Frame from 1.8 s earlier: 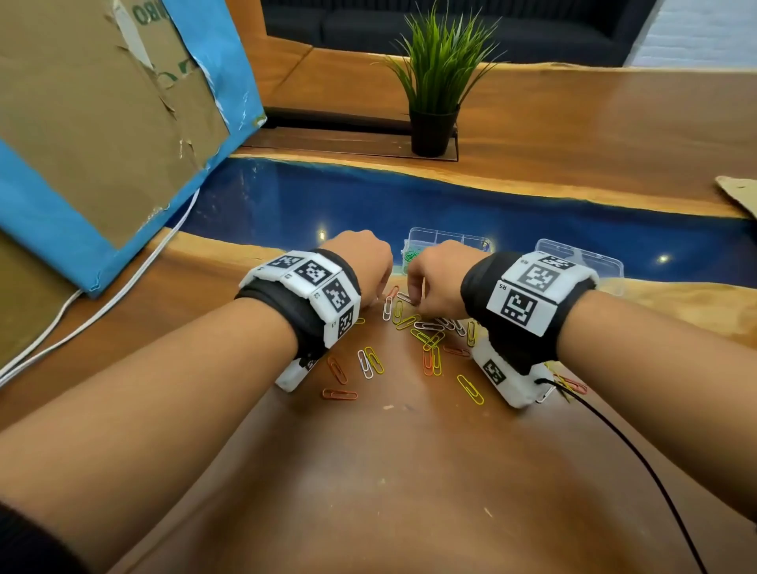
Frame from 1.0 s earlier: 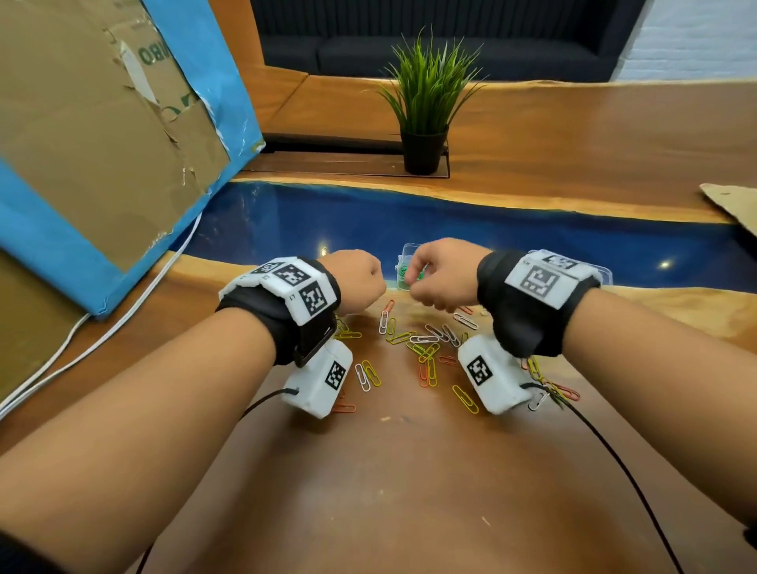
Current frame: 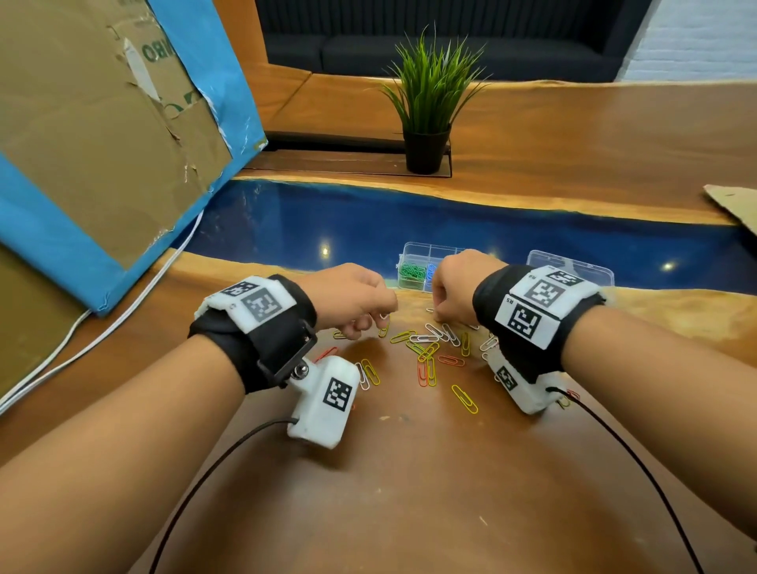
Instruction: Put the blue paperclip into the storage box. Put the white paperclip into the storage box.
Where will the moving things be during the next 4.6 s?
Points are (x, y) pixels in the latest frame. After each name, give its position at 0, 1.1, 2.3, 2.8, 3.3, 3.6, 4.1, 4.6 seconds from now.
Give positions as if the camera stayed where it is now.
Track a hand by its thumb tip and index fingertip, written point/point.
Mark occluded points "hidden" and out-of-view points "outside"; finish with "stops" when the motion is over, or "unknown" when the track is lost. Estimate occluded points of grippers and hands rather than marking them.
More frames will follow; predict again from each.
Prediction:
left hand: (395, 306)/(384, 311) (362, 371)/(362, 377) (401, 258)/(400, 253) (424, 246)/(440, 244) (385, 253)/(392, 255) (318, 293)/(319, 296) (325, 315)/(300, 305) (302, 310)/(306, 301)
right hand: (431, 307)/(439, 302) (427, 268)/(424, 270) (435, 223)/(422, 222) (481, 244)/(470, 242) (469, 283)/(461, 294) (459, 309)/(450, 316) (447, 307)/(432, 322) (443, 323)/(453, 321)

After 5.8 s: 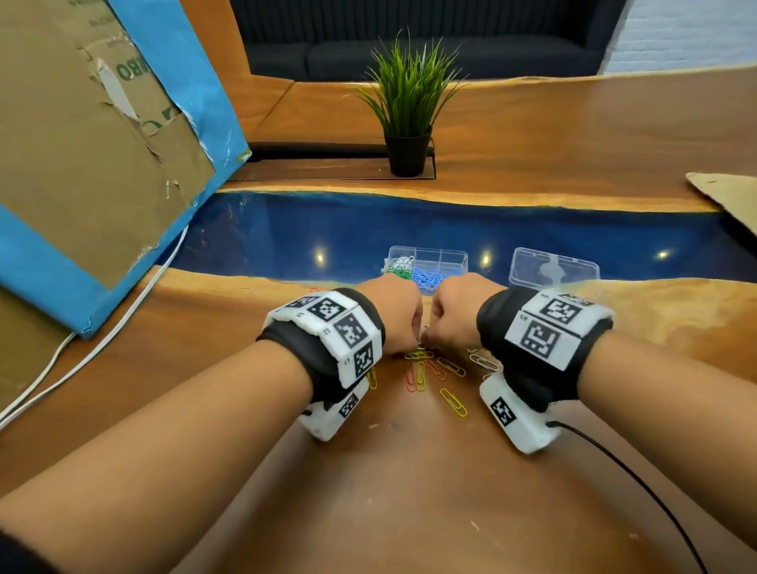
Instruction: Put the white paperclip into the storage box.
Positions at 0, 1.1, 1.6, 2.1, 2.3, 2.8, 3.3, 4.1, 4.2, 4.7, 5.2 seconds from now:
left hand: (416, 332)/(416, 337) (403, 232)/(403, 247) (389, 235)/(410, 236) (373, 265)/(382, 241) (379, 273)/(381, 245) (396, 289)/(384, 267) (399, 303)/(380, 279) (492, 331)/(462, 325) (494, 333)/(459, 328) (477, 341)/(467, 334) (480, 312)/(487, 318)
right hand: (424, 329)/(436, 330) (398, 237)/(404, 248) (414, 240)/(407, 240) (412, 266)/(410, 264) (399, 264)/(410, 263) (409, 242)/(409, 242) (474, 261)/(464, 266) (507, 287)/(494, 296) (523, 291)/(515, 298) (511, 320)/(524, 318) (508, 318)/(528, 328)

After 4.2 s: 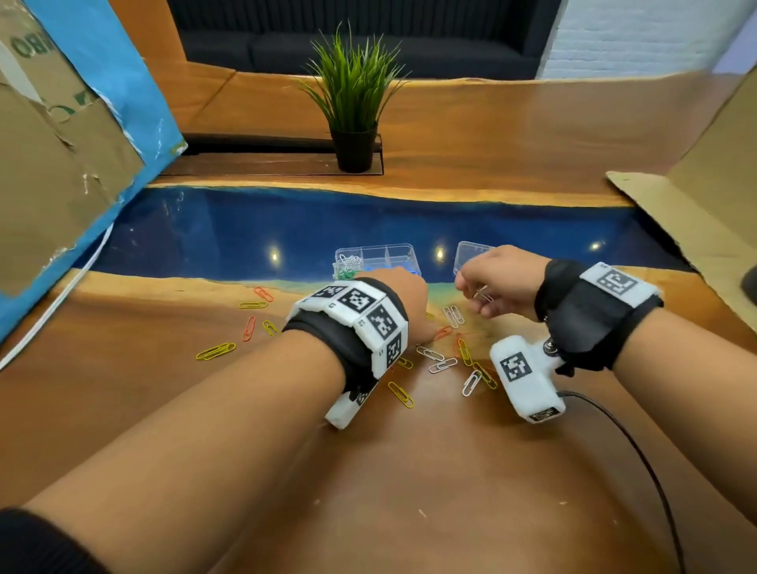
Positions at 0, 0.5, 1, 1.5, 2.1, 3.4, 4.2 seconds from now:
left hand: (438, 324)/(404, 321) (423, 333)/(413, 327) (424, 304)/(430, 310) (430, 348)/(429, 344) (426, 324)/(425, 325) (444, 340)/(429, 347) (417, 317)/(436, 321)
right hand: (464, 283)/(457, 290) (455, 311)/(467, 309) (452, 310)/(470, 318) (464, 297)/(460, 300) (444, 312)/(462, 317) (461, 315)/(476, 315) (463, 376)/(464, 376)

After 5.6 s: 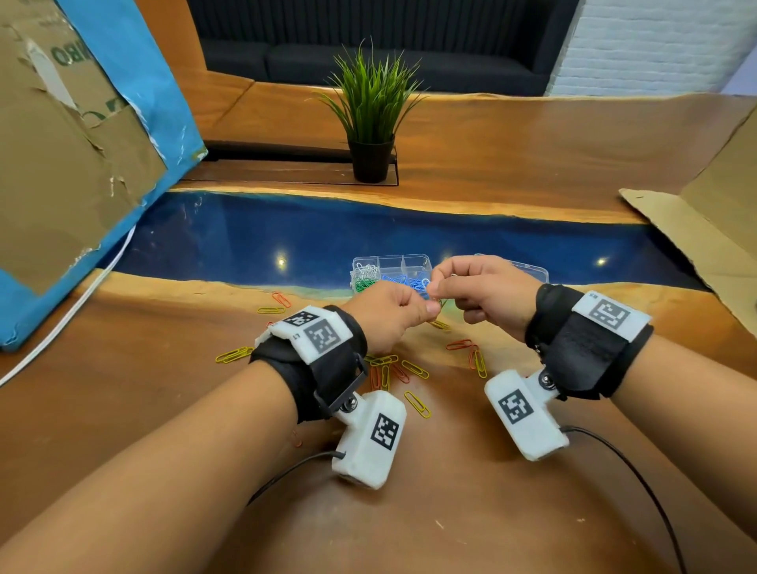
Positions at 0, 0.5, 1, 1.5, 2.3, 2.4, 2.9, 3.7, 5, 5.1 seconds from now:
clear compartment storage box: (392, 273) (392, 273) (392, 273) (392, 273) (392, 273) (392, 273) (376, 279) stops
bunch of white paperclips: hidden (469, 276) (426, 270) (380, 235) (358, 264) (358, 264) (352, 269) stops
left hand: (440, 302)/(430, 322) (442, 309)/(416, 319) (365, 248)/(373, 246) (355, 214)/(361, 214) (355, 214)/(358, 214) (358, 235)/(355, 218) (365, 304)/(352, 257) (360, 309)/(348, 261) stops
right hand: (428, 292)/(437, 293) (452, 266)/(458, 265) (411, 257)/(398, 255) (369, 187)/(363, 213) (378, 197)/(371, 218) (379, 232)/(369, 237) (353, 260)/(352, 258) (348, 257)/(351, 260) (349, 263)/(353, 261) (350, 267)/(354, 264)

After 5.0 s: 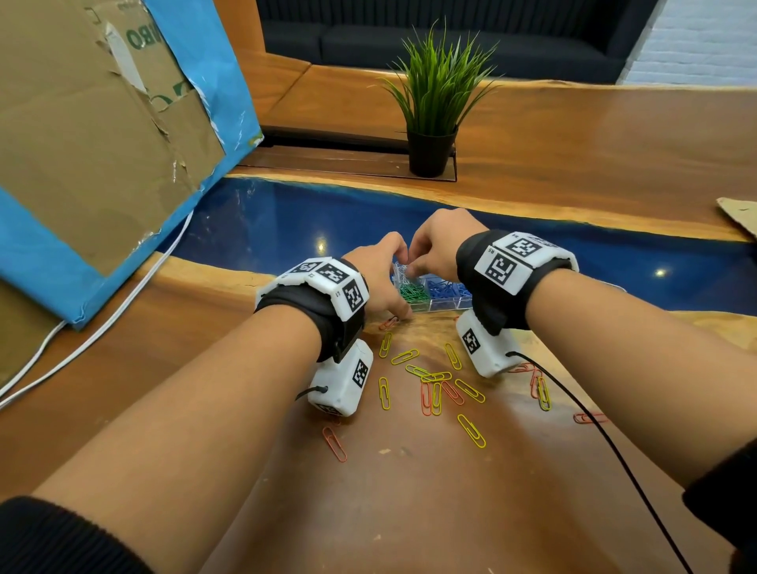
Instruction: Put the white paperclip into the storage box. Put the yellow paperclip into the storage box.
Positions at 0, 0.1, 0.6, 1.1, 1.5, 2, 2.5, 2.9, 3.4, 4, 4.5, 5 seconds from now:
yellow paperclip: hidden hidden hidden hidden (345, 353) (345, 353) (345, 353) (345, 353) (345, 353) (343, 357) (364, 334) hidden
left hand: (414, 317)/(403, 264) (415, 316)/(404, 266) (412, 317)/(398, 257) (416, 313)/(392, 246) (379, 320)/(367, 313) (402, 346)/(369, 332) (377, 321)/(365, 319) (321, 290)/(328, 299) (336, 333)/(339, 338) (337, 343)/(335, 337) (343, 351)/(333, 346) (286, 306)/(295, 304)
right hand: (404, 266)/(407, 263) (404, 271)/(408, 267) (400, 266)/(408, 260) (430, 275)/(434, 279) (432, 354)/(441, 344) (430, 329)/(416, 340) (400, 337)/(396, 336) (408, 350)/(416, 356) (379, 324)/(374, 316) (340, 362)/(354, 354) (385, 343)/(363, 336) (361, 372)/(378, 368)

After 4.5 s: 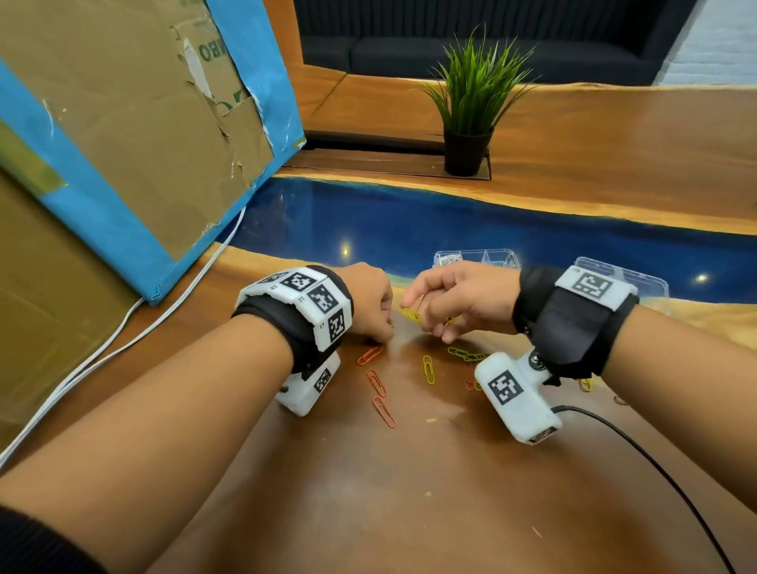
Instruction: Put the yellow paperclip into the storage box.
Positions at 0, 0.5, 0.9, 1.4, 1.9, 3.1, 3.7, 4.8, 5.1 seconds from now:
yellow paperclip: (334, 331) (334, 331) (339, 333) (382, 304) (431, 271) hidden hidden hidden hidden
yellow paperclip: hidden hidden hidden hidden (444, 366) (444, 366) (444, 366) (466, 338) (472, 329)
left hand: (388, 332)/(380, 326) (338, 288)/(348, 285) (331, 332)/(329, 331) (378, 300)/(373, 296) (431, 261)/(444, 252) (440, 218)/(454, 221) (383, 265)/(393, 268) (357, 315)/(355, 308) (343, 303)/(347, 316)
right hand: (430, 323)/(411, 314) (408, 348)/(424, 344) (414, 361)/(428, 350) (433, 364)/(457, 360) (462, 300)/(474, 313) (488, 240)/(469, 246) (480, 251)/(453, 257) (432, 378)/(420, 374) (447, 316)/(438, 329)

